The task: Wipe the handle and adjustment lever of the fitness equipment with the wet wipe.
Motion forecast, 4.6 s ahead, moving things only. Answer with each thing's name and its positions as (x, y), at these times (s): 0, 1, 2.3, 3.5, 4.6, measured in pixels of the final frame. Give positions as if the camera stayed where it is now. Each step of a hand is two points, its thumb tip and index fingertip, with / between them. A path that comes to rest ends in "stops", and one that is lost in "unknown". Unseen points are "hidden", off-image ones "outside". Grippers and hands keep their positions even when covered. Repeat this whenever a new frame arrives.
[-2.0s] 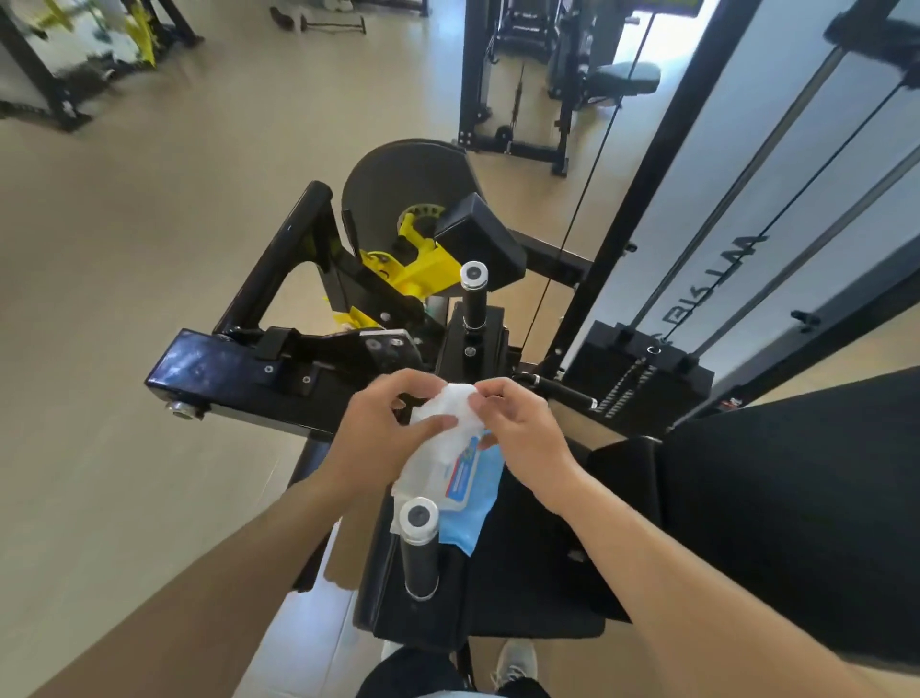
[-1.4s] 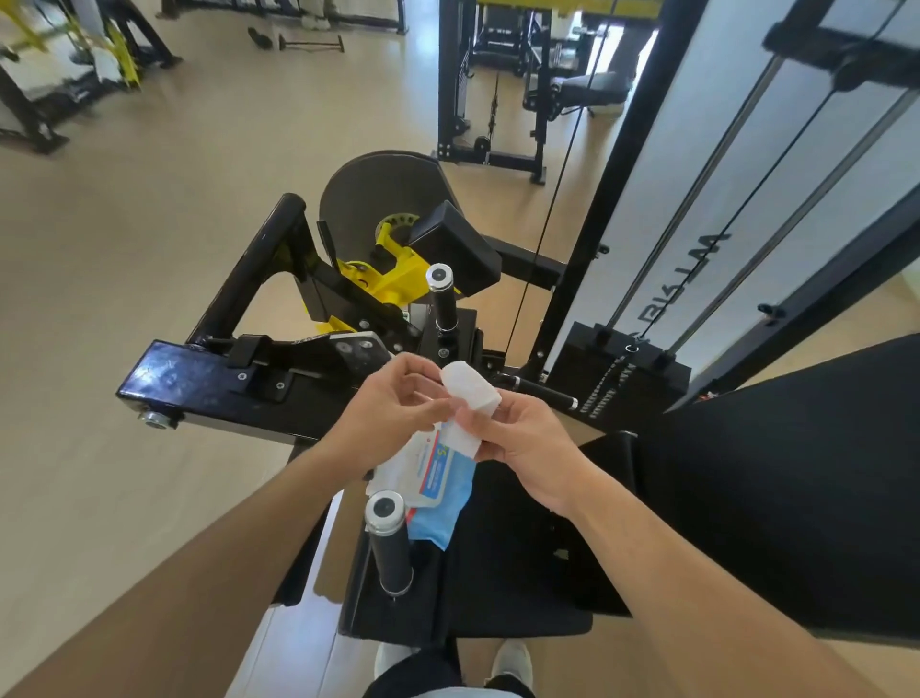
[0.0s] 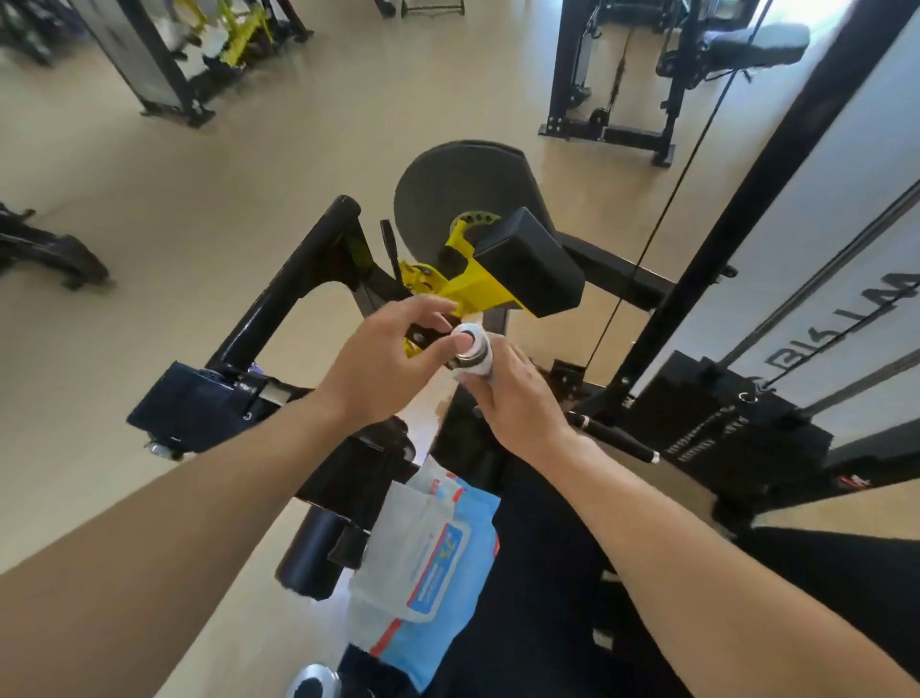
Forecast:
white wet wipe: (474, 360) (461, 335) (481, 369) (394, 635) outside
left hand: (466, 336)/(456, 309) (464, 331)/(443, 290) (457, 330)/(438, 292) (261, 636)/(267, 627) outside
right hand: (456, 373)/(466, 343) (441, 357)/(456, 323) (458, 374)/(468, 355) (374, 671)/(381, 676) outside

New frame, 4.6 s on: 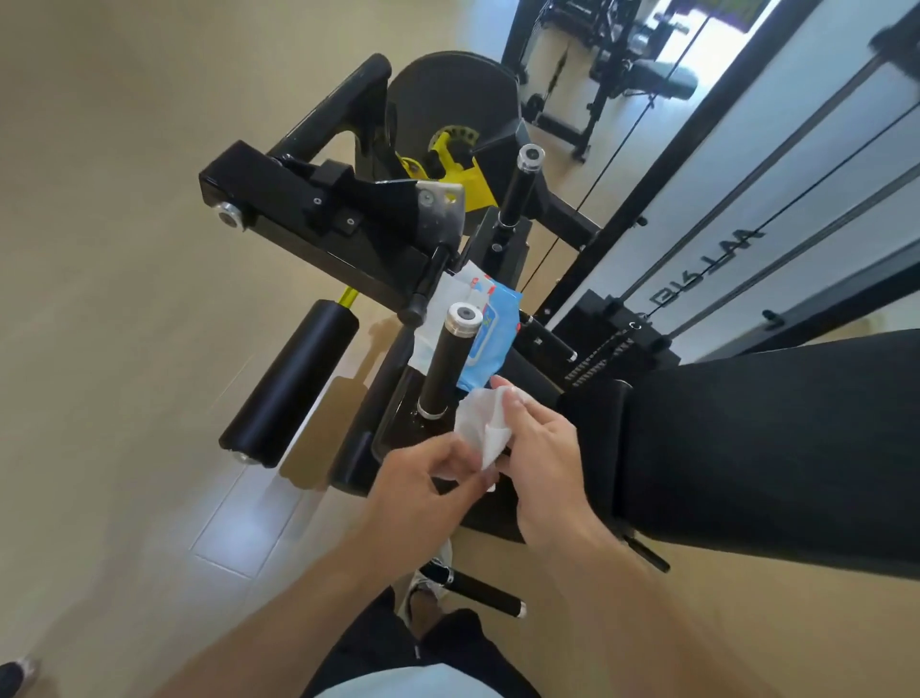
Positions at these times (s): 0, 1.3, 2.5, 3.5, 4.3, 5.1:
white wet wipe: (483, 423) (452, 370) (453, 360) (439, 360) (433, 387) (424, 373)
left hand: (498, 471)/(489, 468) (437, 361)/(438, 350) (386, 397)/(396, 373) (397, 413)/(414, 402) (372, 436)/(396, 431) (392, 416)/(409, 409)
right hand: (506, 386)/(482, 376) (471, 358)/(479, 356) (443, 354)/(469, 333) (429, 331)/(451, 315) (422, 356)/(443, 343) (415, 313)/(438, 311)

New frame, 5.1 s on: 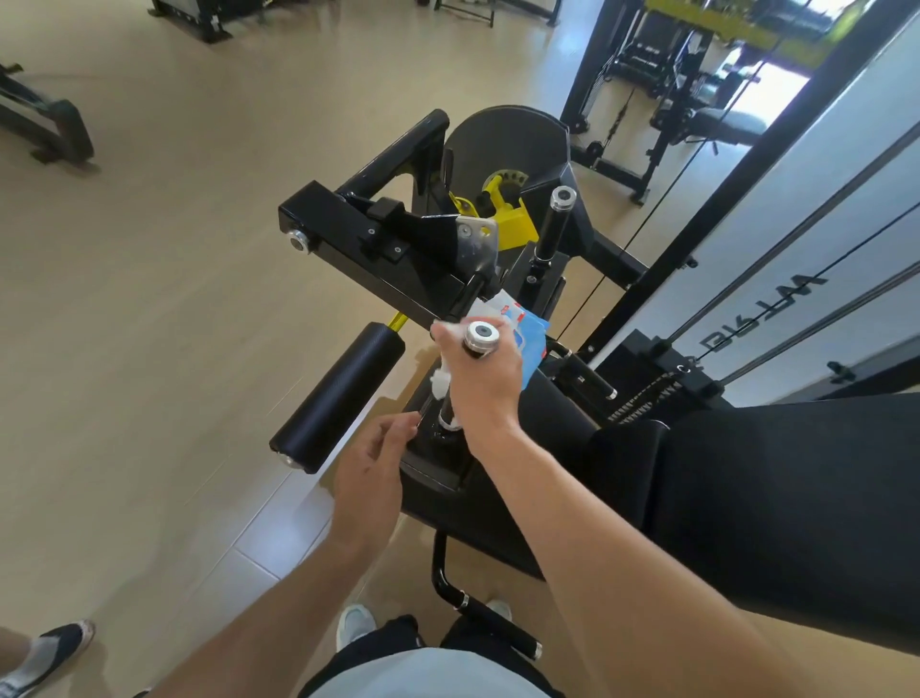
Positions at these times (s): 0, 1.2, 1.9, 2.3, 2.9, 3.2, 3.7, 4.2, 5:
white wet wipe: (443, 381) (567, 396) (611, 328) (569, 360) (583, 371) (564, 356) (575, 368) (591, 382) (570, 367)
left hand: (407, 414)/(426, 413) (572, 452)/(583, 466) (592, 406)/(579, 374) (555, 376)/(566, 337) (558, 377)/(561, 340) stops
right hand: (439, 327)/(459, 327) (585, 361)/(581, 368) (609, 336)/(611, 332) (569, 363)/(570, 358) (581, 376)/(586, 374) (559, 359)/(563, 355) (574, 375)/(576, 368) (587, 387)/(591, 381) (566, 375)/(571, 368)

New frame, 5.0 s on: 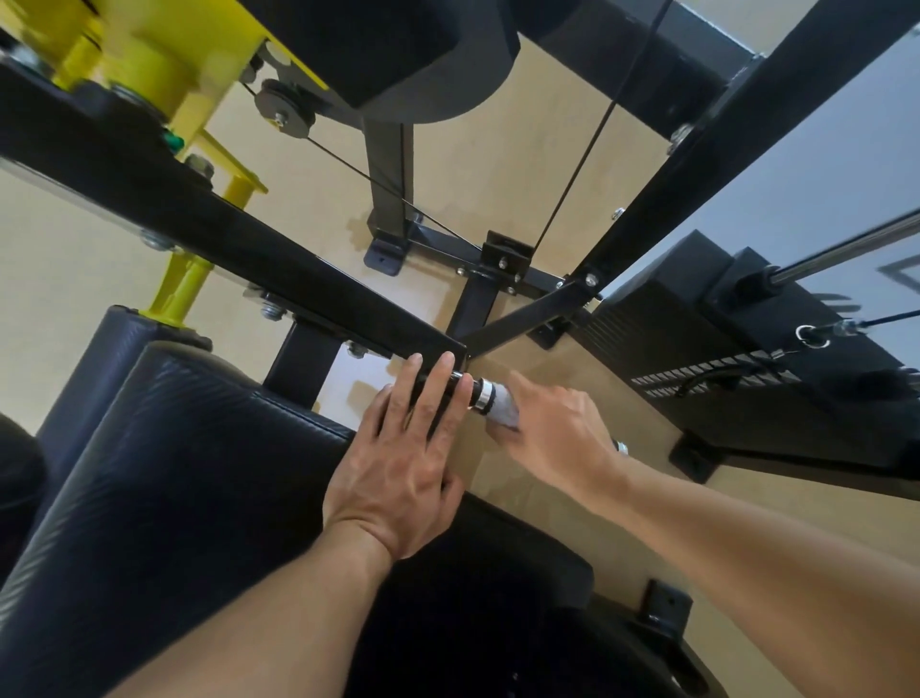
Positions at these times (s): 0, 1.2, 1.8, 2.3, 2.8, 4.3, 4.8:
white wet wipe: (503, 406) outside outside outside outside hidden hidden
left hand: (452, 468)/(456, 370) outside outside outside outside outside outside
right hand: (494, 427)/(506, 410) outside outside outside outside outside outside

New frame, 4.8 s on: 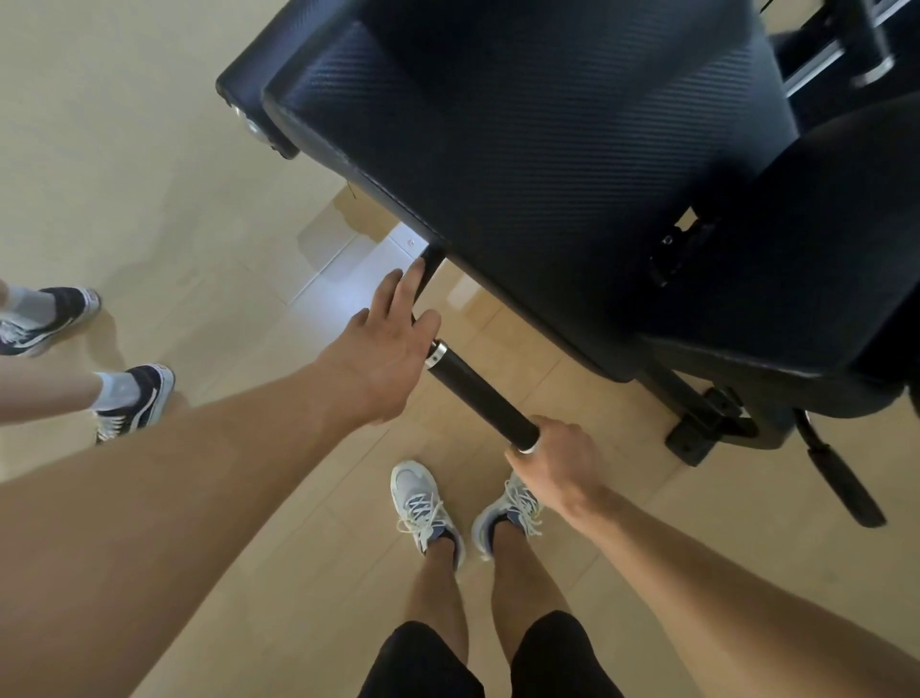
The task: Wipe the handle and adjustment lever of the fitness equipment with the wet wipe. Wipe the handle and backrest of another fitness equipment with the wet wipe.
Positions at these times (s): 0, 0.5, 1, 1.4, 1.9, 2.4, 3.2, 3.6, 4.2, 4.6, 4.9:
white wet wipe: hidden (506, 424) (520, 436) (500, 423) (692, 566) outside (842, 483) outside hidden hidden hidden
left hand: (381, 368)/(417, 336) (380, 369)/(416, 341) (386, 374)/(421, 337) (391, 387)/(416, 340) (686, 514)/(660, 471) (803, 570)/(786, 555) (722, 640)/(719, 632) outside unknown
right hand: (504, 443)/(520, 440) (486, 430)/(497, 437) (498, 437)/(515, 450) (480, 428)/(494, 424) (677, 549)/(664, 523) outside (834, 500)/(840, 500) outside unknown

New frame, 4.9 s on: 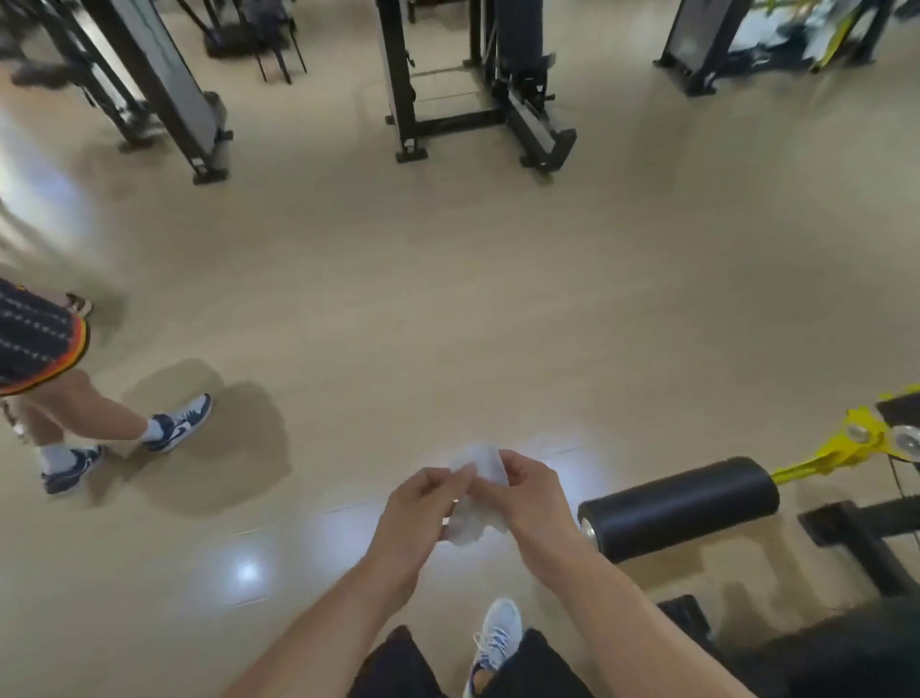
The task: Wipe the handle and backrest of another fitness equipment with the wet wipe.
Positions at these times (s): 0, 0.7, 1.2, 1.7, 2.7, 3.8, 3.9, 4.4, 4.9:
white wet wipe: (476, 494) (469, 168) (527, 61) outside outside outside outside outside outside
left hand: (474, 466)/(470, 490) (447, 149)/(442, 150) (521, 68)/(518, 74) outside outside outside stops
right hand: (462, 478)/(464, 471) (494, 146)/(485, 136) (536, 54)/(540, 58) outside outside outside outside outside outside

